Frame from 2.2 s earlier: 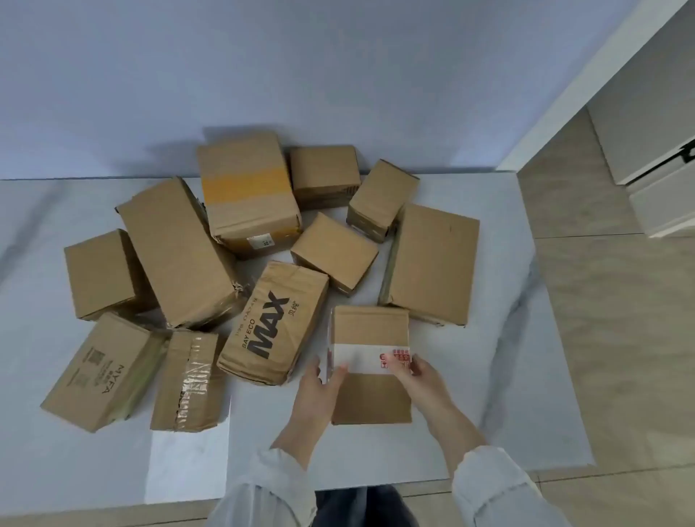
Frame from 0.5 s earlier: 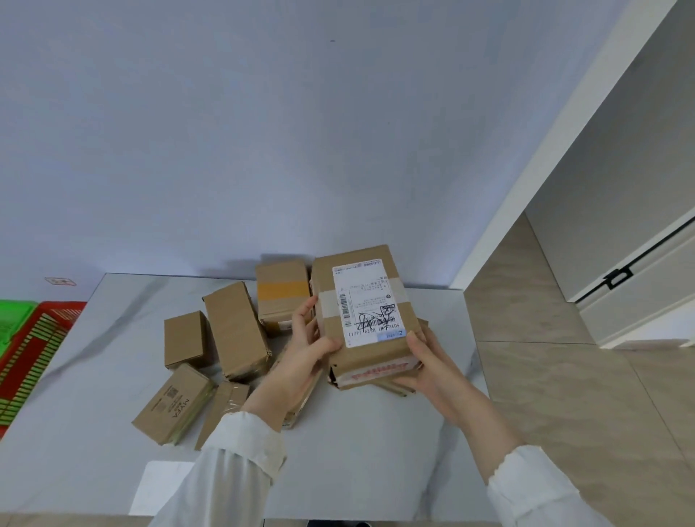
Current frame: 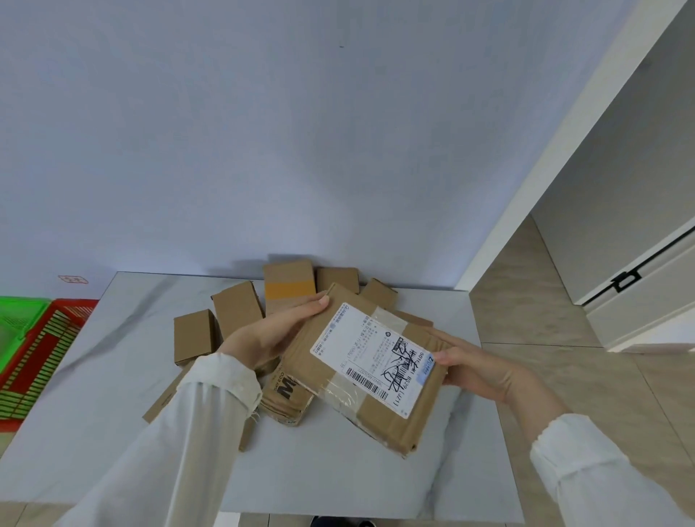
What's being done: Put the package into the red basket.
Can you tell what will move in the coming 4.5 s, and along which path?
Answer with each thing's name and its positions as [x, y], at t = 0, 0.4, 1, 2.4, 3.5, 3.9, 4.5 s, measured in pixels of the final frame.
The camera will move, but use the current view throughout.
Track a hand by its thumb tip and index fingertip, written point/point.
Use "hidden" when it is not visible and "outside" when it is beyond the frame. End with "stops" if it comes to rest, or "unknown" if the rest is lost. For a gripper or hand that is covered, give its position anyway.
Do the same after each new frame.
cardboard box with white and red tape: [367, 367] [367, 297] [372, 325] outside outside outside [85, 344]
left hand: [336, 301]/[337, 311] [310, 290]/[307, 294] [342, 338]/[332, 314] outside outside outside [66, 352]/[71, 346]
right hand: [430, 365]/[400, 332] [428, 328]/[422, 318] [400, 341]/[408, 308] outside outside outside [94, 353]/[104, 349]

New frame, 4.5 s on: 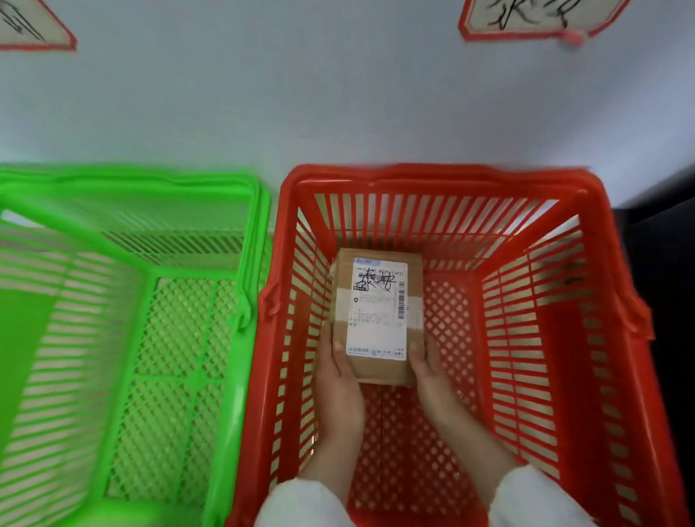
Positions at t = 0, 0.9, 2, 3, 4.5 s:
cardboard box with white and red tape: [377, 315] [376, 325] [415, 330] stops
left hand: [334, 340]/[325, 316] [369, 330]/[351, 297] unknown
right hand: [408, 339]/[407, 320] [379, 301]/[381, 268] unknown

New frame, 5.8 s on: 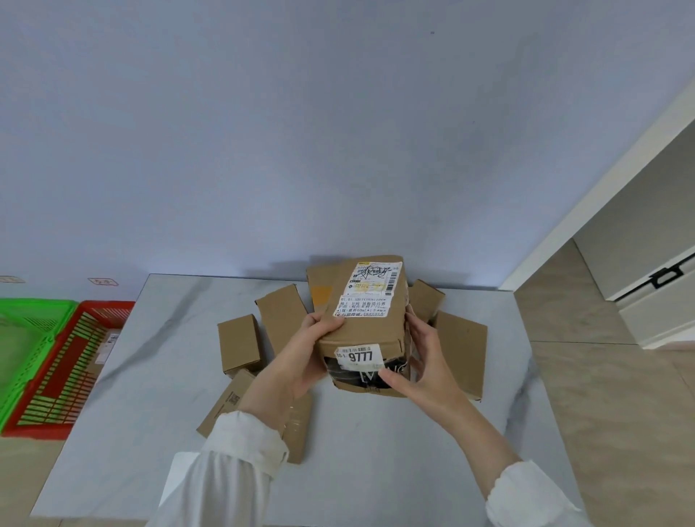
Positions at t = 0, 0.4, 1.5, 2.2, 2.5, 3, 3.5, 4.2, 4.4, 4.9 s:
cardboard box printed MAX: [366, 323] [365, 317] outside outside outside outside [87, 331] [152, 352] stops
left hand: [346, 320]/[342, 318] [351, 346]/[322, 295] outside outside outside outside [56, 334]/[68, 331] [130, 364]/[129, 358] [131, 368]/[129, 358] [148, 341]/[157, 329]
right hand: [373, 372]/[400, 311] [383, 343]/[402, 307] outside outside outside outside [85, 339]/[101, 339] [152, 363]/[160, 358] [148, 366]/[159, 359] [140, 352]/[159, 345]

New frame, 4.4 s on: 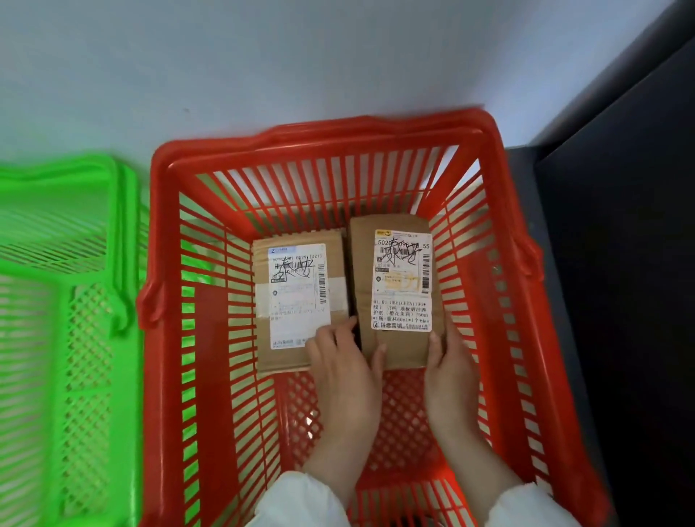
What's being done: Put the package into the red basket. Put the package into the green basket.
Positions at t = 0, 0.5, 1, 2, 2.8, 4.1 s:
cardboard box printed MAX: [396, 290] [394, 289] [403, 284] [430, 318] [430, 318] hidden
left hand: [381, 345]/[351, 315] [389, 259]/[394, 221] [386, 253]/[379, 206] unknown
right hand: [429, 332]/[437, 306] [391, 298]/[418, 267] [440, 311]/[448, 261] unknown

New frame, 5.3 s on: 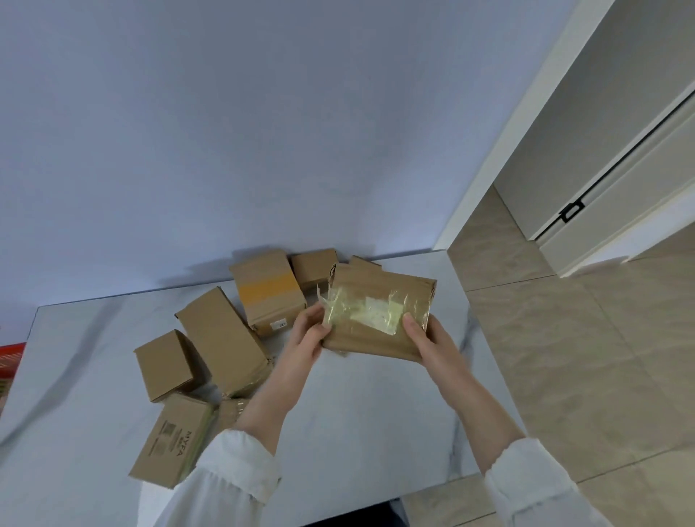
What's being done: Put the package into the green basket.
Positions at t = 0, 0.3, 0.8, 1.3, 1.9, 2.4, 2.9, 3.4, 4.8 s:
wide cardboard box with yellowish clear tape: [377, 312] [359, 320] [373, 321] [312, 342] outside outside outside outside outside
left hand: [328, 319]/[333, 307] [309, 303]/[328, 307] [332, 372]/[327, 324] [276, 407]/[259, 358] outside unknown
right hand: [400, 314]/[398, 307] [382, 356]/[396, 310] [424, 352]/[416, 317] [373, 394]/[357, 340] outside outside outside outside outside

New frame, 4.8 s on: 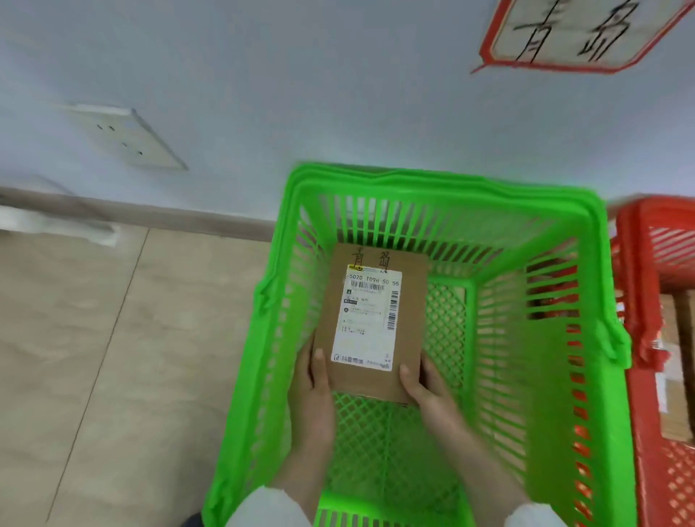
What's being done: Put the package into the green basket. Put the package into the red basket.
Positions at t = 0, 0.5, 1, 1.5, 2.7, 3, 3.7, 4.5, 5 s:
left hand: [321, 349]/[321, 330] [364, 334]/[350, 297] [365, 332]/[352, 300] unknown
right hand: [397, 368]/[404, 339] [389, 313]/[415, 273] [364, 292]/[384, 259] unknown

